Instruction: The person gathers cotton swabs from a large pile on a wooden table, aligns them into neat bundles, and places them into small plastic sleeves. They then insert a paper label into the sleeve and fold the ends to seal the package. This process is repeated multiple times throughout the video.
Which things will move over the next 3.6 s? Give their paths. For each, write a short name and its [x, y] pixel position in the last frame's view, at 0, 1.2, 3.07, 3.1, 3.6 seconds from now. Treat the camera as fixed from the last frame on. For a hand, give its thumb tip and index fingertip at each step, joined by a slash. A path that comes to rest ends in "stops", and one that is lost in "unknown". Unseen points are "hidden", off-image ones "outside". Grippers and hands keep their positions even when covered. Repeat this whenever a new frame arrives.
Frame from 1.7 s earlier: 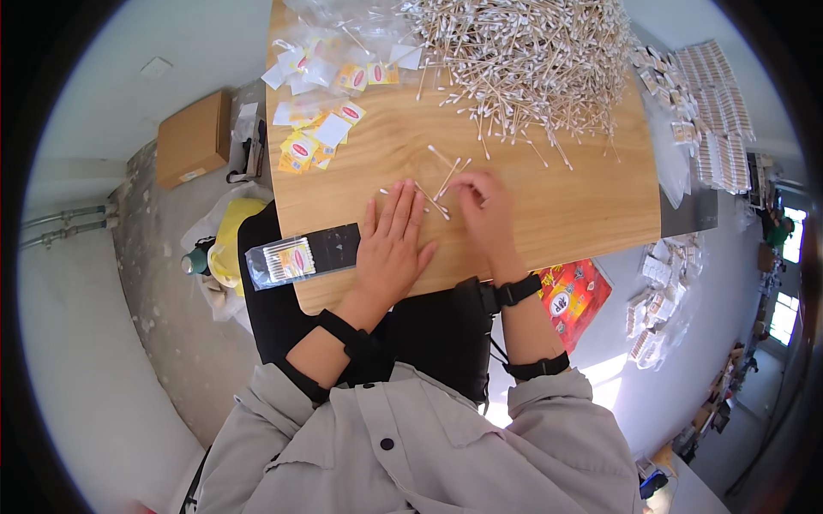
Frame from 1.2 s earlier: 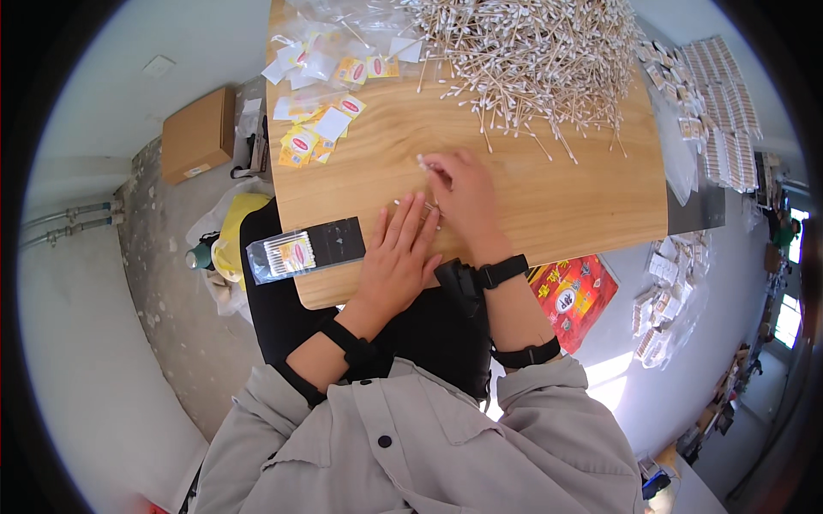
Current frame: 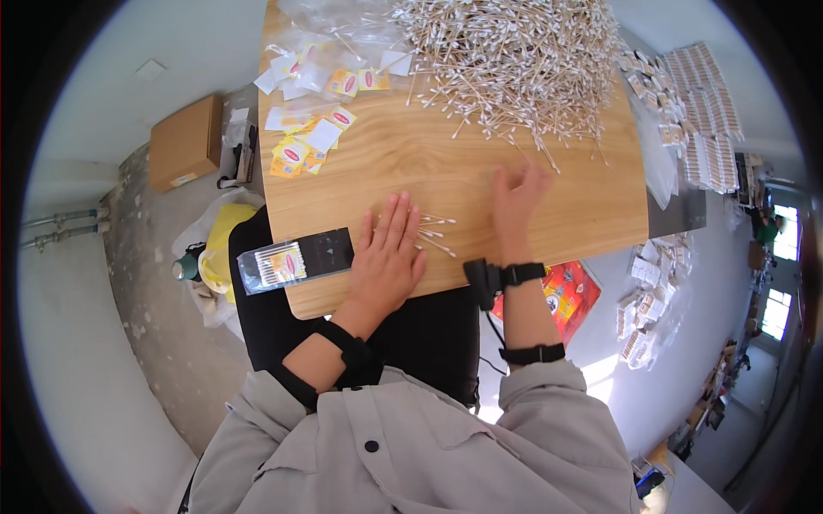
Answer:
left hand: [423, 254]/[414, 205] [427, 253]/[419, 206] [414, 264]/[397, 195] [416, 264]/[401, 196] [423, 277]/[414, 211]
right hand: [491, 171]/[515, 154] [451, 189]/[453, 174] [449, 247]/[454, 237] [449, 246]/[453, 238] [448, 207]/[451, 199]

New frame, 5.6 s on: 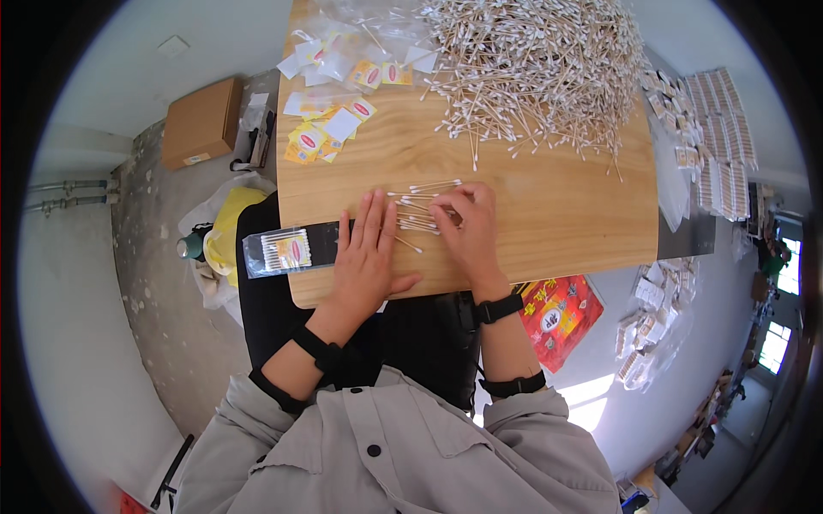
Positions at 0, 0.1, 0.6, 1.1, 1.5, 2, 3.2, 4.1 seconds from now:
small bunch of cotton swabs: [419, 212] [419, 212] [421, 211] [422, 211] [426, 214] [419, 227] [420, 225] [411, 230]
left hand: [415, 276]/[391, 201] [414, 276]/[390, 201] [419, 309]/[417, 244] [431, 302]/[424, 232] [431, 275]/[419, 196] [411, 266]/[398, 179] [420, 279]/[407, 197] [412, 282]/[374, 203]
right hand: [435, 210]/[438, 203] [438, 209]/[441, 202] [469, 197]/[473, 191] [450, 240]/[455, 230] [447, 241]/[452, 232] [490, 235]/[487, 209] [444, 221]/[456, 198] [463, 218]/[454, 190]

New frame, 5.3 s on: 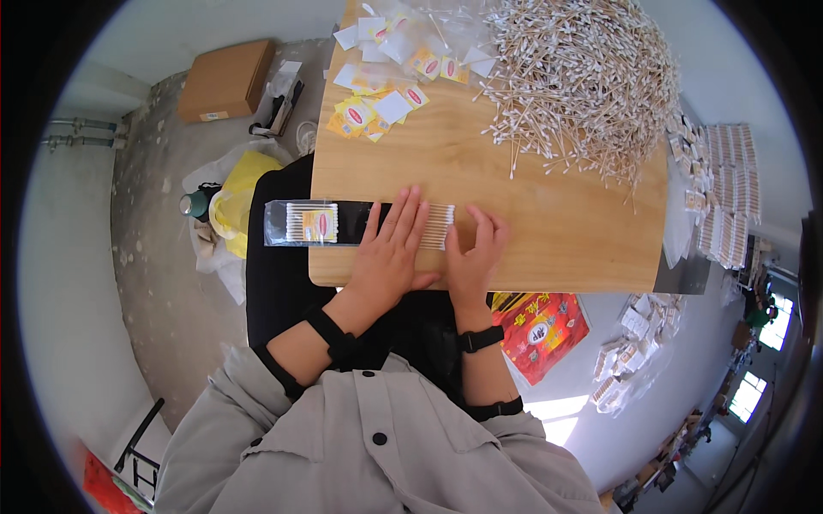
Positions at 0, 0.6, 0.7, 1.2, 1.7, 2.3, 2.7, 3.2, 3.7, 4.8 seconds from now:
small bunch of cotton swabs: [428, 226] [427, 224] [427, 224] [421, 228] [388, 222] [383, 221] [387, 220] [384, 220] stops
clear plastic sleeve with swabs, yellow label and black insert: [311, 222] [311, 222] [311, 222] [311, 222] [311, 222] [311, 220] [311, 219] [311, 221] [312, 220] [328, 220]
left hand: [435, 275]/[422, 200] [433, 278]/[420, 201] [433, 278]/[421, 200] [428, 269]/[415, 199] [401, 267]/[375, 195] [401, 282]/[378, 211] [401, 283]/[379, 210] [402, 284]/[380, 211] [300, 217]/[260, 180] [301, 193]/[311, 199]
right hand: [458, 226]/[475, 207] [454, 206]/[463, 190] [450, 206]/[455, 191] [454, 212]/[451, 188] [430, 205]/[443, 181] [408, 196]/[414, 164] [423, 191]/[436, 160] [409, 198]/[411, 161] [408, 188]/[409, 162] [414, 193]/[409, 162]

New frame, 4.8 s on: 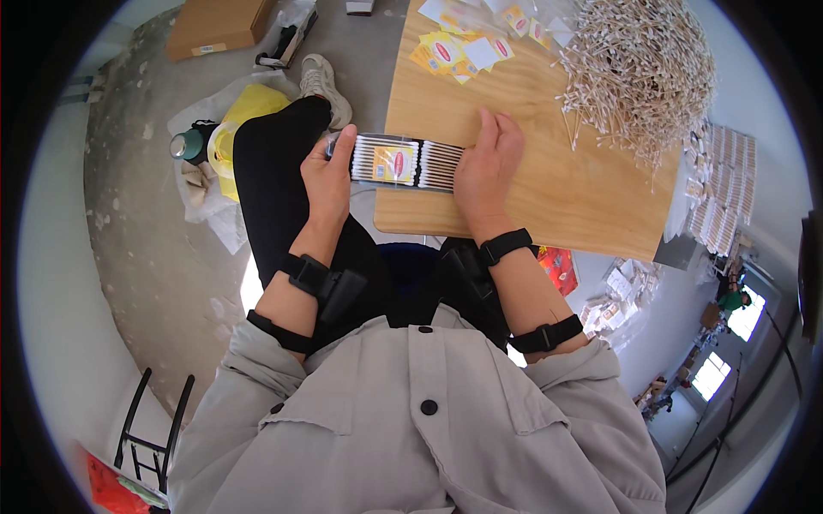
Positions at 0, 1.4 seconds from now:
small bunch of cotton swabs: [441, 167] [421, 165]
right hand: [480, 142]/[483, 112] [463, 152]/[464, 125]

